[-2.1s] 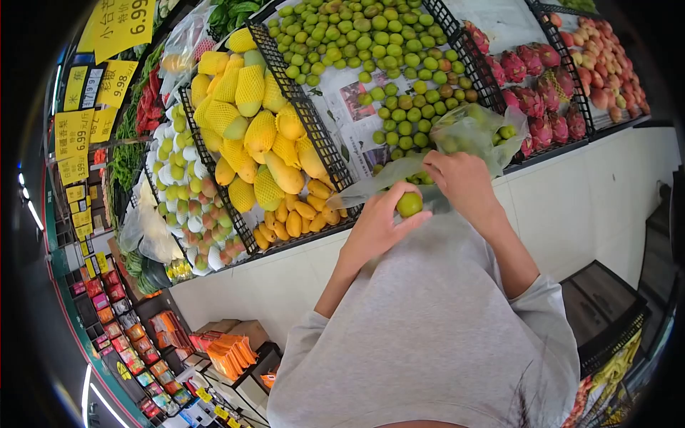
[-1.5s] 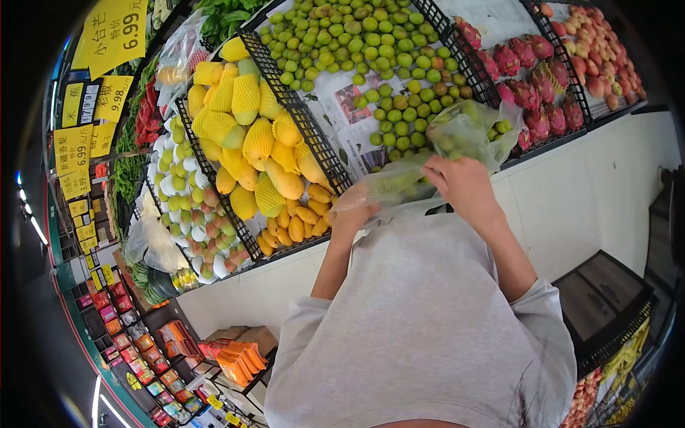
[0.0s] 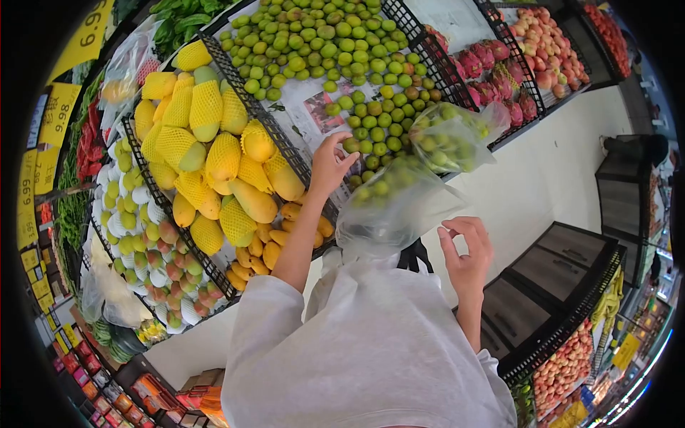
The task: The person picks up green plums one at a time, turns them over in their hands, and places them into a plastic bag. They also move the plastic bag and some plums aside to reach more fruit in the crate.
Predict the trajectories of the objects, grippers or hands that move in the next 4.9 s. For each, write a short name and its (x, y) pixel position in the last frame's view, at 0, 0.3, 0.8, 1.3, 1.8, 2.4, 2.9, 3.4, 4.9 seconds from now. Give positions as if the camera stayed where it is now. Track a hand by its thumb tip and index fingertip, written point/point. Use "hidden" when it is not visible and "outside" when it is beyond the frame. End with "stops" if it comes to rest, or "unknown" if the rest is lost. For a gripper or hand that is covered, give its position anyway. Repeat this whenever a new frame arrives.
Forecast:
thin clear plastic bag: (394, 205) (379, 217) (398, 214) (398, 214) (398, 214) (398, 214) (398, 214) (398, 214) (420, 192)
green plum with reddish blush: (351, 144) (333, 175) (340, 247) (347, 254) (348, 257) (344, 251) (338, 247) (348, 235) hidden
left hand: (357, 156)/(349, 138) (343, 188)/(321, 169) (351, 252)/(326, 241) (351, 265)/(332, 249) (321, 251)/(363, 247) (327, 249)/(353, 243) (342, 261)/(321, 242) (337, 252)/(335, 220) (385, 212)/(376, 198)
right hand: (440, 231)/(447, 225) (393, 237)/(398, 229) (342, 263)/(340, 234) (347, 269)/(344, 243) (346, 277)/(340, 248) (346, 268)/(336, 243) (347, 257)/(334, 234) (344, 247)/(347, 219) (448, 168)/(453, 166)

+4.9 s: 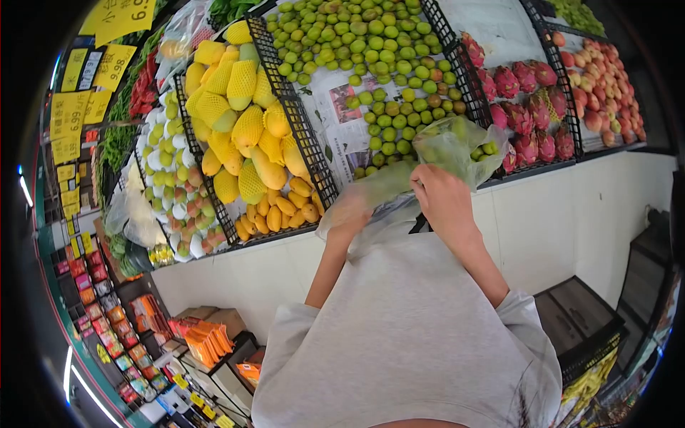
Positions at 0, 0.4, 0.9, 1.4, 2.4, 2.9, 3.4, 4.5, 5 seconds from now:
thin clear plastic bag: (377, 199) (381, 195) (367, 209) (341, 213) (310, 221) (310, 221) (310, 221) (351, 205) (383, 187)
green plum: hidden hidden hidden hidden (286, 233) (292, 231) (301, 236) (347, 266) (356, 199)
left hand: (370, 209)/(367, 194) (369, 225)/(361, 205) (339, 158)/(339, 153) (363, 169)/(353, 168) (274, 233)/(291, 226) (298, 246)/(288, 220) (297, 246)/(289, 231) (351, 280)/(358, 272) (355, 207)/(351, 200)
right hand: (416, 184)/(421, 183) (417, 204)/(421, 200) (422, 214)/(427, 211) (369, 232)/(374, 233) (284, 248)/(275, 225) (305, 243)/(297, 220) (305, 246)/(301, 224) (393, 189)/(403, 196) (407, 188)/(418, 189)

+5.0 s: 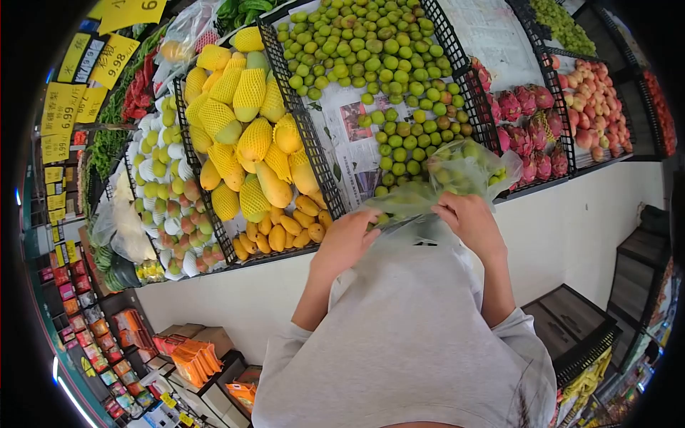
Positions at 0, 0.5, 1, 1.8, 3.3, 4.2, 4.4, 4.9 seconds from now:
thin clear plastic bag: (407, 208) (417, 209) (401, 227) (401, 227) (401, 227) (401, 227) (394, 220) (412, 210)
green plum: hidden hidden (421, 160) (343, 239) (310, 258) (393, 269) (391, 250) (378, 233)
left hand: (379, 228)/(374, 221) (390, 161)/(373, 166) (424, 180)/(419, 154) (333, 247)/(329, 229) (312, 279)/(294, 242) (403, 282)/(411, 275) (393, 254)/(398, 240) (383, 238)/(383, 223)
right hand: (436, 210)/(445, 210) (467, 228)/(472, 216) (469, 219)/(470, 205) (344, 254)/(337, 227) (311, 267)/(313, 246) (432, 252)/(430, 228) (445, 230)/(442, 221) (449, 215)/(454, 212)

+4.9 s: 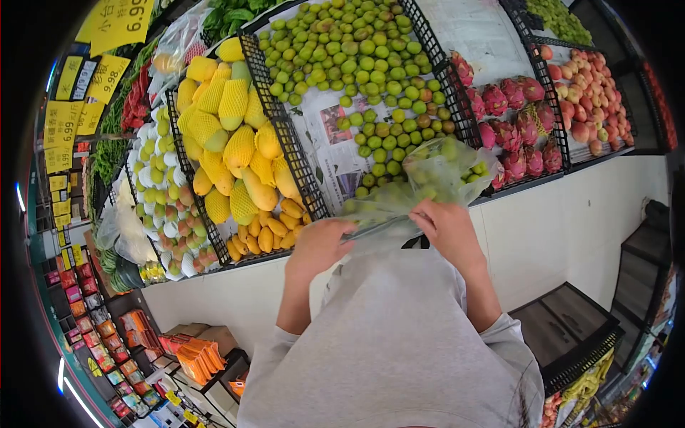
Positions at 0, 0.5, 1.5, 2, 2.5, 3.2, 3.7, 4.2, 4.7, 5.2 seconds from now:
thin clear plastic bag: (383, 212) (384, 223) (384, 223) (384, 223) (384, 223) (384, 223) (384, 223) (384, 223) (355, 222) (373, 220)
green plum: hidden (384, 129) (317, 251) (283, 272) (263, 266) (278, 267) (274, 281) (294, 307) (358, 232) hidden
left hand: (352, 240)/(352, 226) (381, 139)/(384, 122) (305, 261)/(325, 222) (270, 267)/(295, 255) (271, 280)/(255, 257) (265, 272)/(275, 255) (263, 277)/(285, 270) (290, 322)/(308, 317) (365, 242)/(357, 227) (356, 196)/(350, 192)
right hand: (415, 218)/(420, 215) (462, 234)/(466, 221) (318, 270)/(306, 240) (281, 287)/(269, 266) (279, 280)/(269, 255) (279, 274)/(270, 252) (279, 291)/(263, 274) (361, 251)/(364, 234) (376, 215)/(376, 210) (390, 203)/(391, 197)

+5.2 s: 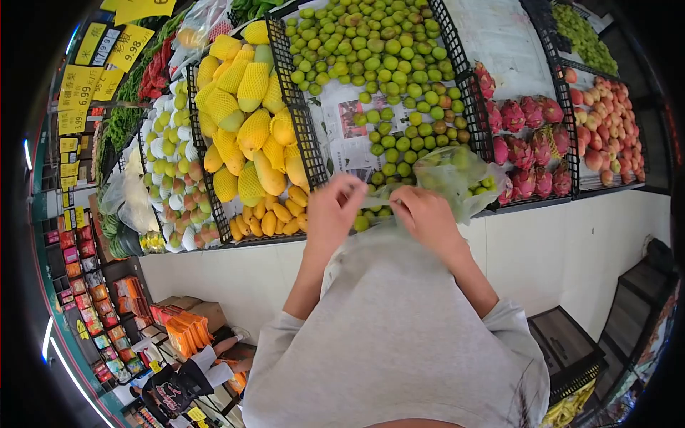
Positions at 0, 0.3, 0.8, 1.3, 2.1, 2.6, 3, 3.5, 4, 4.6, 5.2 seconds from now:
thin clear plastic bag: (377, 219) (389, 222) (389, 222) (356, 233) (350, 226) (346, 221) (343, 218) (324, 214) stops
green plum: hidden hidden (362, 133) (313, 243) (299, 226) (298, 233) (295, 234) (269, 213) (237, 238) (234, 251) (253, 245)
left hand: (363, 193)/(358, 189) (379, 142)/(369, 133) (365, 140)/(359, 128) (324, 246)/(325, 242) (313, 223)/(310, 224) (315, 229)/(308, 231) (313, 232)/(308, 234) (266, 219)/(271, 203) (245, 250)/(234, 227) (228, 255)/(228, 244) (243, 238)/(272, 242)
right hand: (395, 205)/(398, 199) (432, 234)/(434, 224) (435, 238)/(440, 227) (380, 251)/(386, 222) (389, 206)/(393, 205) (387, 204)/(388, 200) (383, 201)/(387, 199) (326, 228)/(333, 217) (242, 249)/(236, 230) (234, 258)/(233, 241) (250, 256)/(241, 236)

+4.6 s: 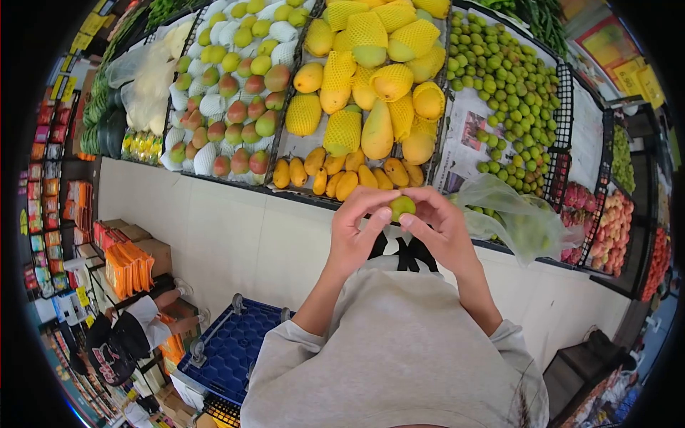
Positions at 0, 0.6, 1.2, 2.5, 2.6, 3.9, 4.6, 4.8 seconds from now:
thin clear plastic bag: (501, 214) (501, 214) (501, 214) (464, 199) (460, 200) (458, 248) (455, 230) (452, 237)
green plum: (402, 208) (455, 215) (485, 229) (515, 228) (509, 227) hidden hidden hidden
green plum: (492, 140) (492, 140) (492, 140) (492, 140) (492, 140) (493, 141) (521, 166) (522, 190)
left hand: (388, 210)/(392, 194) (434, 198)/(462, 219) (484, 234)/(489, 227) (513, 239)/(511, 229) (508, 237)/(506, 227) (488, 148)/(497, 137) (522, 181)/(534, 152) (531, 200)/(536, 179)
right hand: (401, 219)/(401, 195) (446, 226)/(466, 199) (479, 246)/(497, 223) (538, 240)/(549, 219) (537, 237)/(546, 218) (517, 306)/(525, 301) (532, 243)/(545, 233) (536, 222)/(559, 206)

